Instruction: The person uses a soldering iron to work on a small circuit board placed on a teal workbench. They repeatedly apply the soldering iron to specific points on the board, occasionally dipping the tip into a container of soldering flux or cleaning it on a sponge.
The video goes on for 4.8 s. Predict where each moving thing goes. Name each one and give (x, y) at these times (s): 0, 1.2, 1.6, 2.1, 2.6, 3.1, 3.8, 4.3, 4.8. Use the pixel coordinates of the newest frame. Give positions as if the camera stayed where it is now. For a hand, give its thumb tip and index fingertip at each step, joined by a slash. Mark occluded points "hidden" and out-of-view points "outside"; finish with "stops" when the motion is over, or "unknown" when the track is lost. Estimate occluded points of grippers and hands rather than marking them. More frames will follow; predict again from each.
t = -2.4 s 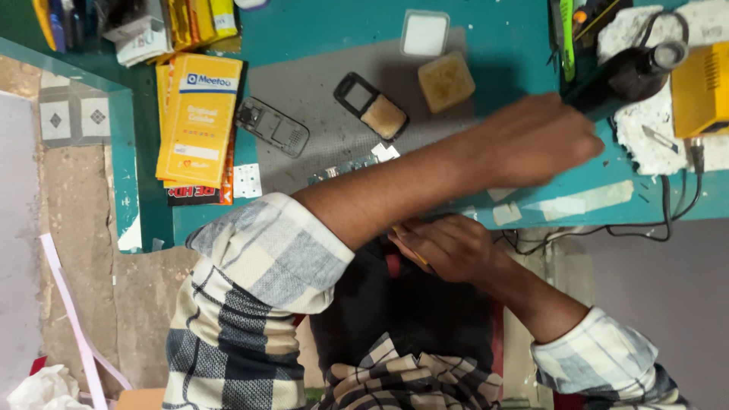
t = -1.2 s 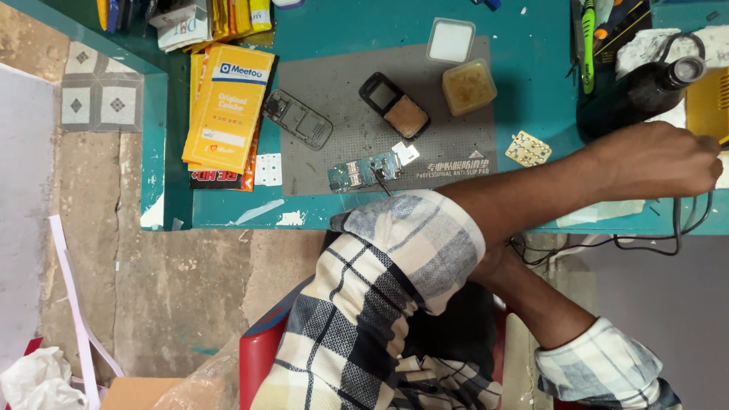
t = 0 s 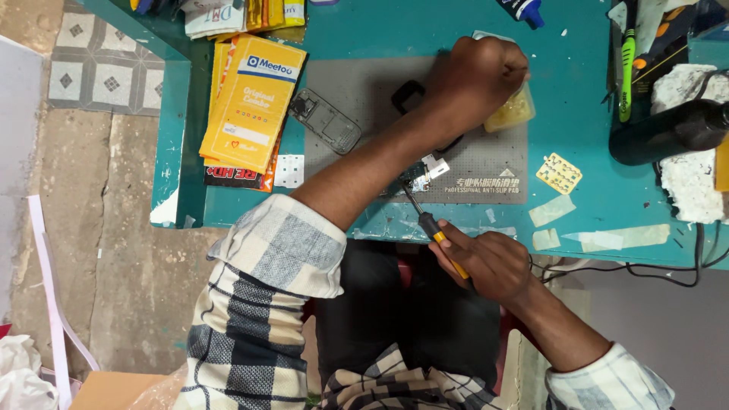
yellow and black soldering iron: (436, 233) (456, 235) (466, 237) (470, 241) stops
small metal blade: hidden (398, 161) (409, 190) (417, 190) stops
left hand: (523, 73)/(516, 78) (390, 172)/(386, 163) (385, 206)/(384, 201) (386, 214)/(391, 204) stops
right hand: (438, 241)/(452, 239) (459, 247)/(472, 250) (469, 250)/(483, 246) (470, 253)/(495, 257) stops

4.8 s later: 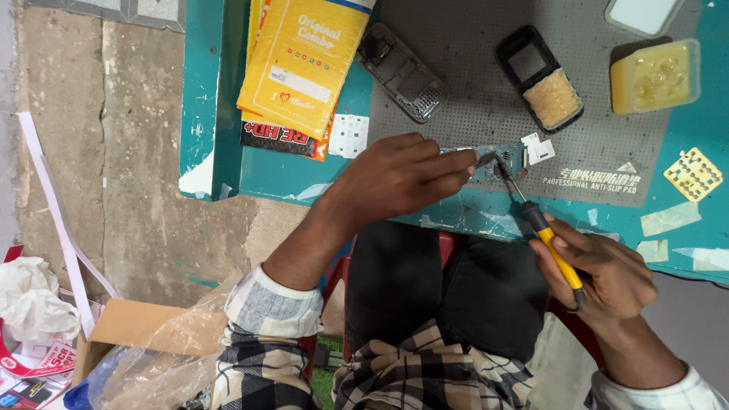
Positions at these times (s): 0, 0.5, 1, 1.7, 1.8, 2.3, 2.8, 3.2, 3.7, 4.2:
yellow and black soldering iron: (539, 224) (537, 224) (536, 223) (534, 223) (534, 222) (524, 218) (472, 162) (465, 163) (465, 163) (470, 172)
left hand: (447, 185)/(457, 177) (450, 186)/(456, 179) (445, 181)/(454, 173) (446, 175)/(455, 167) (442, 174)/(459, 162) (506, 189)/(528, 170) outside outside outside outside
right hand: (536, 238)/(566, 250) (534, 239)/(563, 251) (532, 240)/(562, 251) (531, 240)/(564, 249) (531, 239)/(564, 248) (524, 232)/(549, 238) (516, 224)/(538, 227) (501, 231)/(523, 233) (498, 234)/(521, 237) (496, 236)/(518, 239)

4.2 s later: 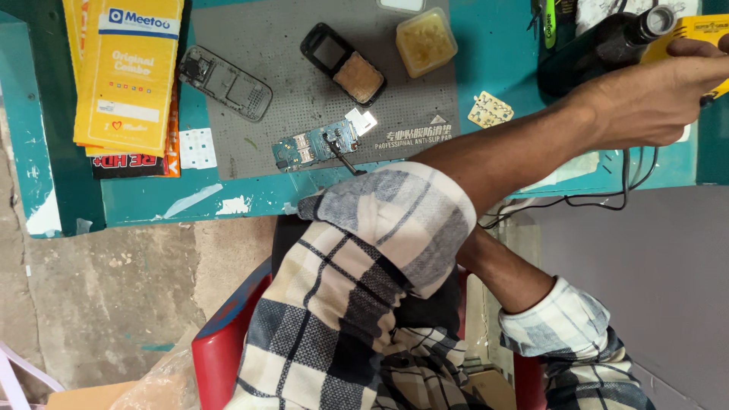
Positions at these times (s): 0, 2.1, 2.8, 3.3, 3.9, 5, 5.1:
yellow and black soldering iron: (345, 162) (380, 187) (379, 185) (378, 185) (377, 184) (385, 186) (388, 184)
small blue and white solder spool: hidden hidden (431, 13) (453, 43) hidden hidden hidden
right hand: (387, 213)/(401, 210) (382, 201)/(401, 200) (382, 201)/(400, 198) (382, 201)/(400, 199) (381, 198)/(399, 196) (388, 198)/(404, 197) (390, 196)/(406, 194)

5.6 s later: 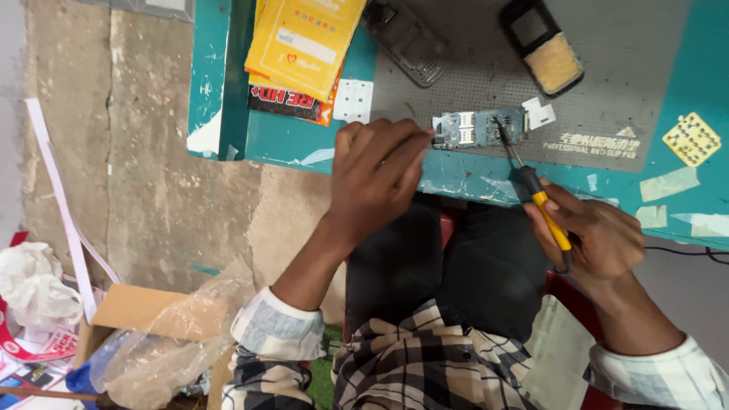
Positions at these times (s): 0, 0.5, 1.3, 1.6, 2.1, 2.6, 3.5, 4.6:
yellow and black soldering iron: (534, 189) (543, 202) (544, 213) (545, 212) (541, 211) stops
left hand: (419, 153)/(428, 132) (455, 164)/(440, 112) (454, 167)/(441, 124) (456, 166)/(441, 123) (457, 163)/(445, 118) stops
right hand: (530, 199)/(555, 209) (538, 215)/(566, 222) (535, 230)/(569, 230) (536, 229)/(566, 226) (537, 228)/(567, 229) (534, 227)/(553, 221) (530, 222)/(549, 222) (534, 225)/(556, 226)

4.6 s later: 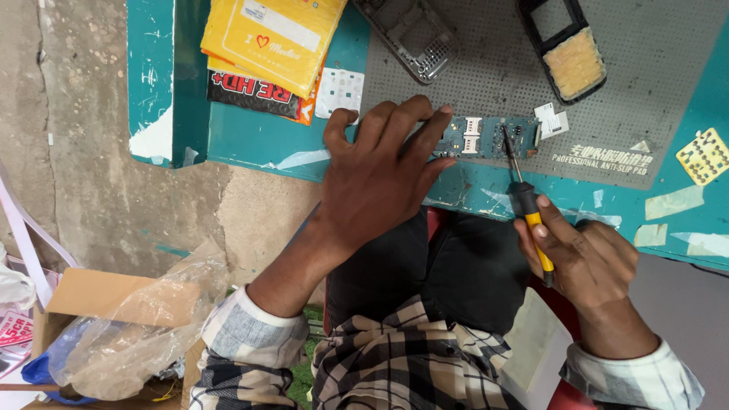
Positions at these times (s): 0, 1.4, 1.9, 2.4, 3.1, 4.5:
right hand: (523, 224)/(548, 230) (523, 224)/(550, 230) (526, 224)/(556, 235) (525, 223)/(552, 230) (525, 227)/(551, 231) (517, 229)/(530, 224)

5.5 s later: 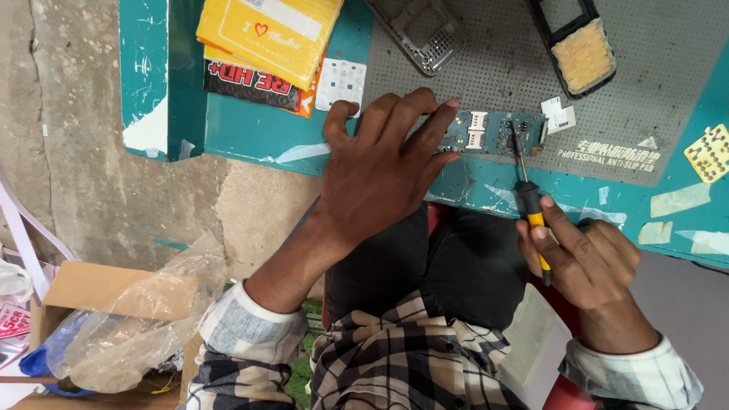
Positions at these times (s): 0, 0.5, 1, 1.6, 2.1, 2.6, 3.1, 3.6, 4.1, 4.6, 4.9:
left hand: (454, 155)/(451, 104) (451, 161)/(448, 111) (451, 161)/(445, 113) (450, 163)/(447, 112) (450, 169)/(445, 119) (450, 172)/(443, 128) (450, 173)/(443, 129) (453, 182)/(451, 135) stops

